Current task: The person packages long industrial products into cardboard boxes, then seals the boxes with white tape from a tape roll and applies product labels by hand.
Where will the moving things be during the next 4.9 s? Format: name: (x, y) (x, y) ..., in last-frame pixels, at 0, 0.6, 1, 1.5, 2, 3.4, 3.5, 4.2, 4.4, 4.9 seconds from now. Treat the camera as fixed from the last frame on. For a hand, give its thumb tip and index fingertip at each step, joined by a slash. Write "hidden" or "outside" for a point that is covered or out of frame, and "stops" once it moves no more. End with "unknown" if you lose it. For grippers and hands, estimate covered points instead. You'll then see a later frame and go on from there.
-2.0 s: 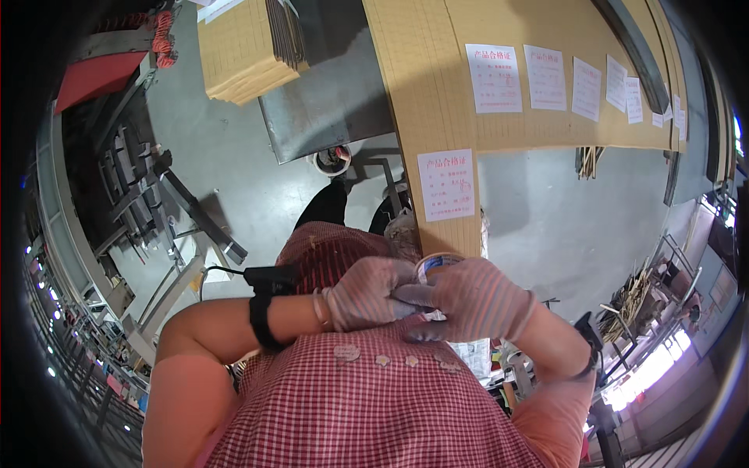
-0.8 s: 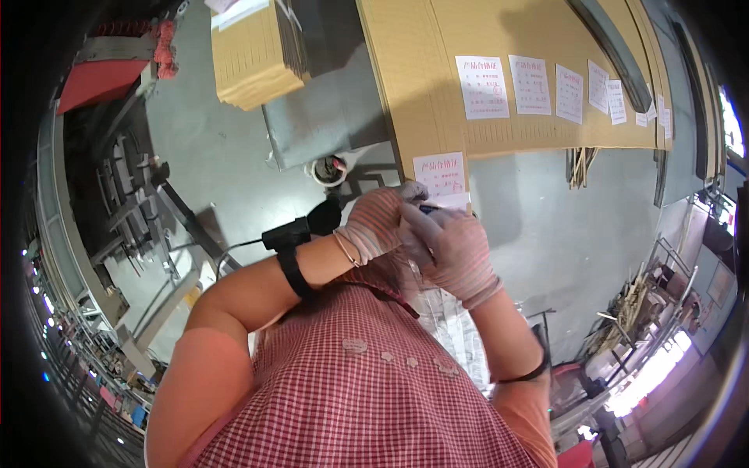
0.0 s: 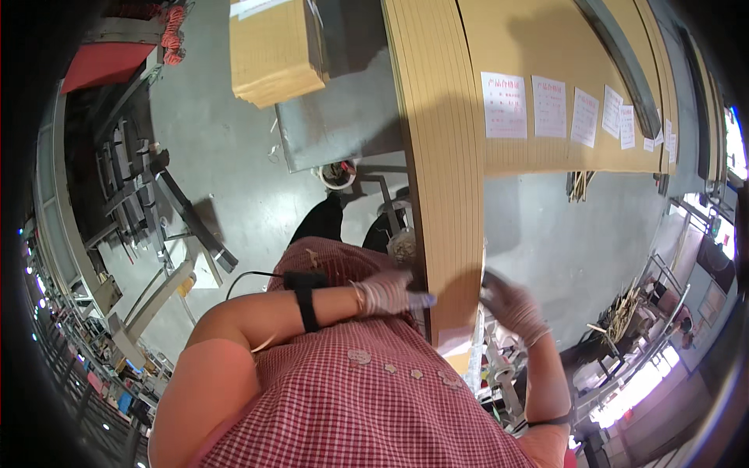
white tape roll: hidden hidden (380, 206) (495, 222) hidden (419, 220) (429, 219) hidden hidden hidden
long bundle of flat cardboard boxes: (445, 175) (447, 193) (443, 172) (438, 185) (441, 181) (451, 240) (452, 244) (446, 252) (396, 278) (368, 356)
left hand: (429, 301)/(417, 279) (418, 218)/(431, 205) (386, 214)/(388, 204) (426, 235)/(423, 206) (419, 196)/(391, 166) (397, 213)/(396, 205) (412, 219)/(410, 204) (424, 185)/(429, 181) (355, 223)/(391, 209) (359, 287)/(365, 292)
right hand: (479, 295)/(485, 265) (472, 199)/(459, 185) (424, 244)/(460, 197) (471, 227)/(467, 215) (474, 244)/(482, 210) (426, 238)/(468, 191) (426, 237)/(466, 190) (488, 222)/(487, 213) (451, 340)/(446, 326) (392, 390)/(388, 381)

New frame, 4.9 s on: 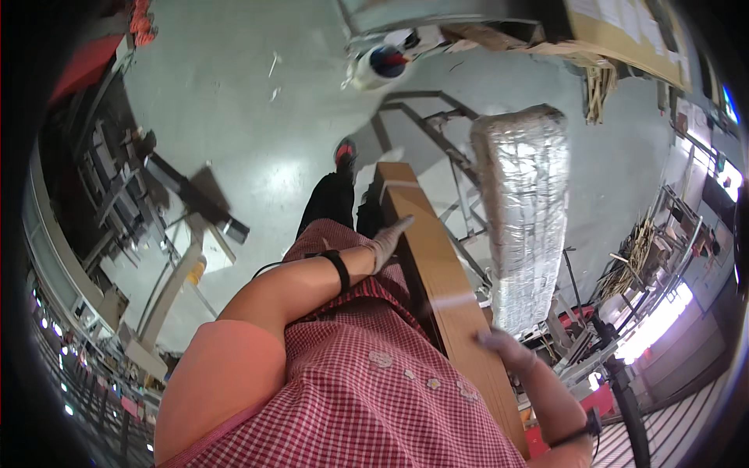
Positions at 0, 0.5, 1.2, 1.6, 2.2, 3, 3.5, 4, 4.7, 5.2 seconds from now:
white tape roll: hidden hidden hidden hidden hidden hidden (538, 69) (563, 92) (599, 131) (576, 123)
long bundle of flat cardboard boxes: (445, 292) (432, 263) (471, 286) (529, 196) outside outside stops
long bundle of flat cardboard boxes: outside outside outside outside outside outside outside outside (583, 16) (583, 16)
support stand with silver tape-wrapped top: (527, 211) (527, 211) (527, 211) (527, 211) (527, 211) (519, 192) (618, 186) stops
left hand: (413, 216)/(414, 225) (451, 287)/(451, 297) (440, 300)/(471, 260) (545, 94)/(533, 91) (485, 30)/(484, 41) outside outside (552, 37)/(523, 52) (541, 144)/(538, 145) (495, 116)/(495, 116)
right hand: (478, 330)/(463, 322) (454, 278)/(443, 285) (466, 352)/(471, 338) (492, 344)/(497, 313) (567, 155)/(564, 146) (536, 157)/(535, 153) (560, 54)/(548, 49) (574, 93)/(563, 81) (607, 156)/(593, 129) (573, 112)/(579, 90)

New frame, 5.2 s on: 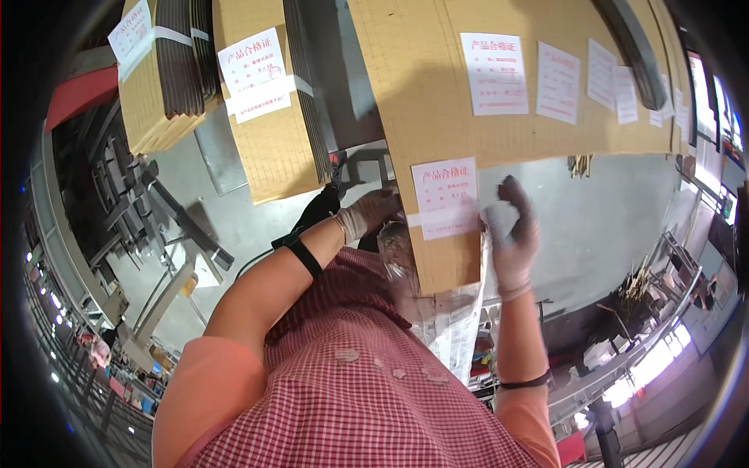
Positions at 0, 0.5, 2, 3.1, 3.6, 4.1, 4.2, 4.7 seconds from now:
white tape roll: (454, 241) (433, 229) hidden hidden hidden (524, 188) (500, 189) (383, 199)
long bundle of flat cardboard boxes: (424, 129) (424, 129) (424, 129) (455, 170) (450, 216) (459, 240) stops
left hand: (410, 206)/(417, 203) (431, 248)/(433, 215) (434, 204)/(441, 195) (436, 221)/(428, 191) (431, 294)/(416, 271) (386, 207)/(391, 213) (416, 191)/(423, 186) (381, 193)/(384, 191)
right hand: (468, 220)/(492, 187) (416, 265)/(447, 207) (487, 187)/(467, 179) (488, 190)/(488, 184) (486, 308)/(490, 279) (510, 199)/(501, 181) (487, 188)/(479, 174) (418, 234)/(462, 181)

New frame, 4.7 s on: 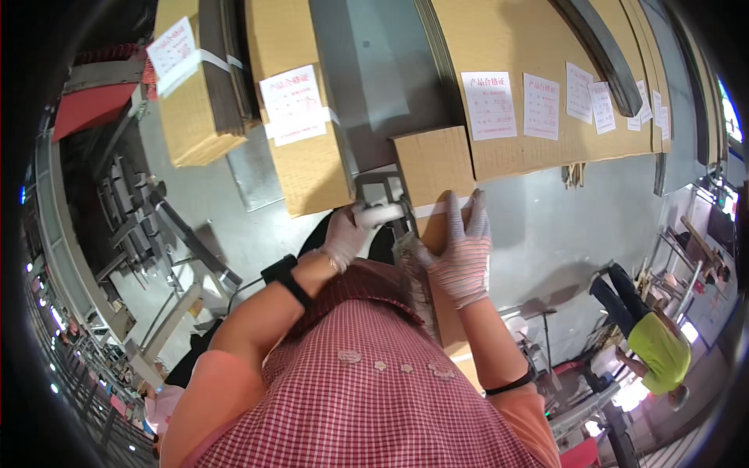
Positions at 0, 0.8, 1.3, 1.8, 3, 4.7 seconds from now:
long bundle of flat cardboard boxes: (451, 240) (451, 256) (342, 325) (373, 304) (352, 313) outside
left hand: (377, 210)/(380, 209) (429, 202)/(434, 187) (284, 272)/(310, 261) (366, 310)/(384, 318) (317, 277)/(335, 270) outside
right hand: (415, 242)/(450, 191) (486, 210)/(483, 204) (417, 381)/(415, 371) (376, 293)/(374, 302) (386, 421)/(399, 395) outside/(315, 5)

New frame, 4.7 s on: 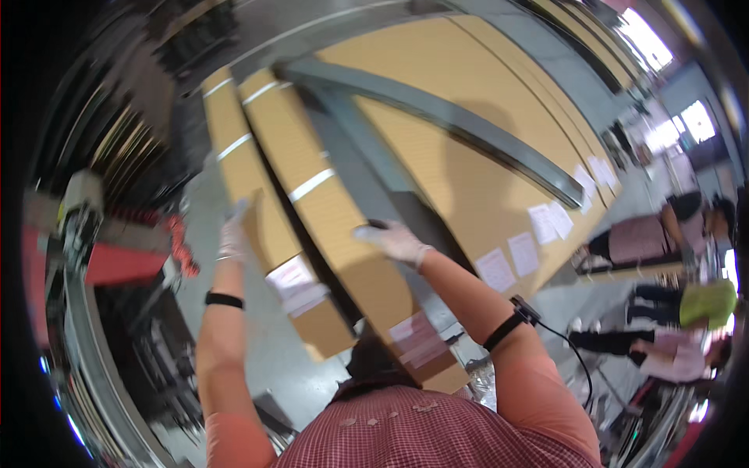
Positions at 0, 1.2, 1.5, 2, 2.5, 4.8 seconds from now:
white tape roll: hidden hidden hidden (445, 348) hidden (457, 361)
long bundle of flat cardboard boxes: (339, 222) (384, 220) (384, 220) (384, 220) (384, 220) (390, 230)
long gray metal bar: (451, 117) (488, 161) (474, 214) (320, 312) (268, 296) (275, 220)
left hand: (240, 206)/(246, 198) (274, 161)/(281, 150) (433, 154)/(436, 161) (237, 185)/(260, 173) (258, 256)/(270, 250) (321, 270)/(296, 260)
right hand: (357, 234)/(362, 229) (451, 150)/(461, 151) (450, 212)/(453, 205) (394, 409)/(407, 336) (343, 422)/(352, 387) (482, 336)/(465, 325)

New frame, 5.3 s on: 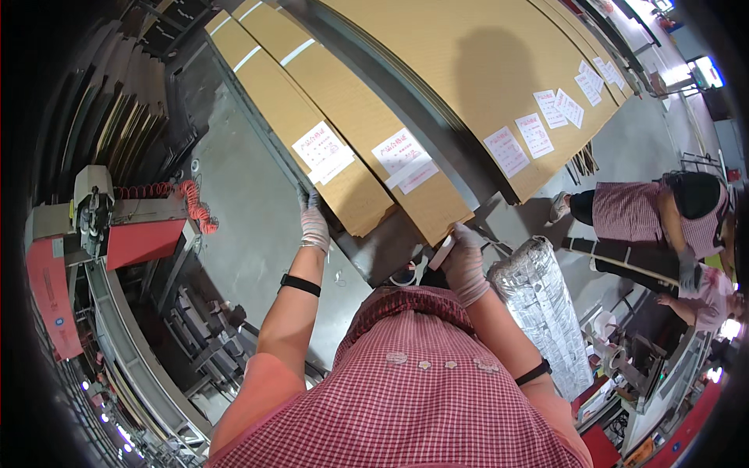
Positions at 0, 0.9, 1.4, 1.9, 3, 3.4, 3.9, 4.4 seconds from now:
white tape roll: (442, 252) hidden hidden (518, 194) (545, 223) (556, 236) (547, 234) (539, 231)
long bundle of flat cardboard boxes: (351, 105) (402, 156) stops
long bundle of flat cardboard boxes: (445, 80) (445, 80) (445, 80) (454, 110) (499, 173) (506, 173) stops
long gray metal bar: (267, 138) (288, 191) hidden hidden hidden hidden hidden hidden
support stand with silver tape-wrapped top: (544, 316) (530, 305) (546, 280) (576, 299) stops
left hand: (317, 187)/(307, 180) (475, 261)/(474, 253) (519, 158)/(517, 134) (521, 147)/(519, 124) (525, 224)/(518, 227) (536, 266)/(530, 273) (504, 236)/(509, 236) (536, 241)/(529, 225)
right hand: (461, 222)/(444, 219) (560, 263)/(559, 254) (546, 236)/(543, 231) (515, 179)/(515, 178) (559, 240)/(548, 214) (569, 255)/(547, 238) (547, 215)/(545, 193) (543, 242)/(549, 192)

